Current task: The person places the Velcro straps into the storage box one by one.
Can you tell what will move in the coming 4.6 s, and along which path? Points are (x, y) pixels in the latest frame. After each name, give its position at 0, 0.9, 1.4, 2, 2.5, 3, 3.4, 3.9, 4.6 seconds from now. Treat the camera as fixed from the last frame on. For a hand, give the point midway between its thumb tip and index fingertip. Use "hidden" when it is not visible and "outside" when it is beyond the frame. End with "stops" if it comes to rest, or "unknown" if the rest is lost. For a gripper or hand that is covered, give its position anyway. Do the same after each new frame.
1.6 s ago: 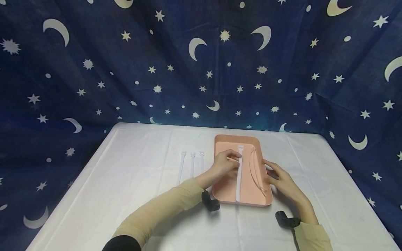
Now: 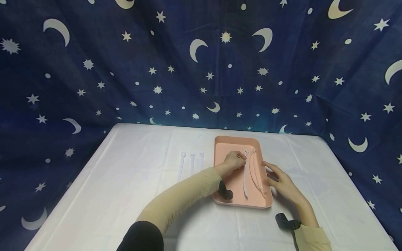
left hand: (247, 163) (247, 163) (248, 162) (243, 162) (233, 165) (218, 168) (205, 170) (196, 171) (182, 169)

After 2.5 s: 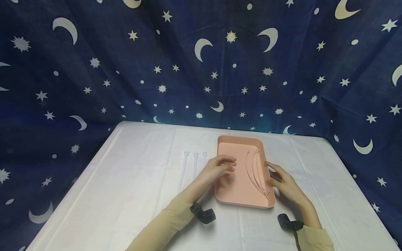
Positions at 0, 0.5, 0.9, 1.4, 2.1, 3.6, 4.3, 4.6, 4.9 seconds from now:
white Velcro strap: (183, 175) (183, 175) (183, 175) (183, 175) (183, 175) (178, 171) stops
left hand: (236, 164) (221, 167) (209, 169) (199, 170) (185, 167) (182, 172) (181, 170) stops

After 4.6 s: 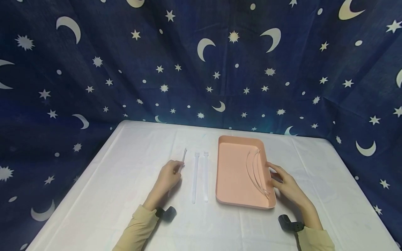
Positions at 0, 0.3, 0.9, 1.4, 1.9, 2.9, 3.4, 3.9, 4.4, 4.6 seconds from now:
white Velcro strap: (180, 171) (179, 171) (179, 175) (187, 176) (194, 179) (209, 183) (220, 174) (232, 172) (241, 172) (242, 172)
left hand: (181, 170) (181, 169) (182, 167) (187, 168) (194, 170) (210, 172) (221, 169) (234, 166) (243, 167) (244, 166)

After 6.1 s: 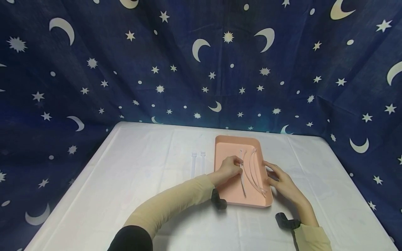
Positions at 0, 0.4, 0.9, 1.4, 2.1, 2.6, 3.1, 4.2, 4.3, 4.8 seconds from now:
left hand: (244, 169) (243, 169) (241, 169) (241, 169) (232, 167) (215, 167) (202, 167) (196, 169) stops

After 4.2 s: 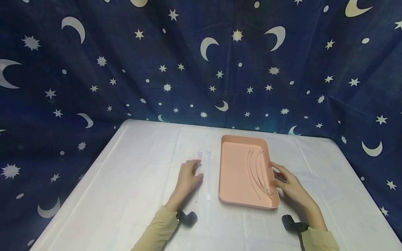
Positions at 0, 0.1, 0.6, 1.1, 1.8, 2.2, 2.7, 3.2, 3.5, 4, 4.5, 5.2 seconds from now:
white Velcro strap: (198, 176) (198, 176) (198, 175) (195, 174) (193, 175) (193, 172) (195, 175) (196, 176) (199, 177) (203, 178) (210, 181) (228, 174)
left hand: (202, 169) (203, 170) (201, 170) (199, 171) (197, 170) (196, 169) (198, 169) (199, 167) (200, 166) (206, 168) (213, 170) (229, 168)

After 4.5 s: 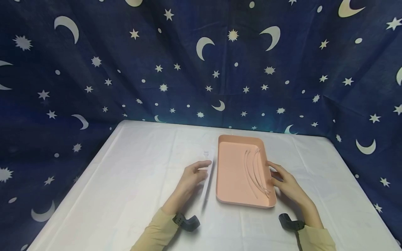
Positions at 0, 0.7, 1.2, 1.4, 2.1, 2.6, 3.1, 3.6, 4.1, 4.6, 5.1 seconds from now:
white Velcro strap: (207, 181) (225, 173) (235, 170) (237, 169) (241, 171) (242, 173) (242, 176) stops
left hand: (210, 170) (226, 168) (237, 164) (239, 164) (242, 165) (244, 167) (243, 167) (243, 167) (243, 168) (243, 170) (237, 171)

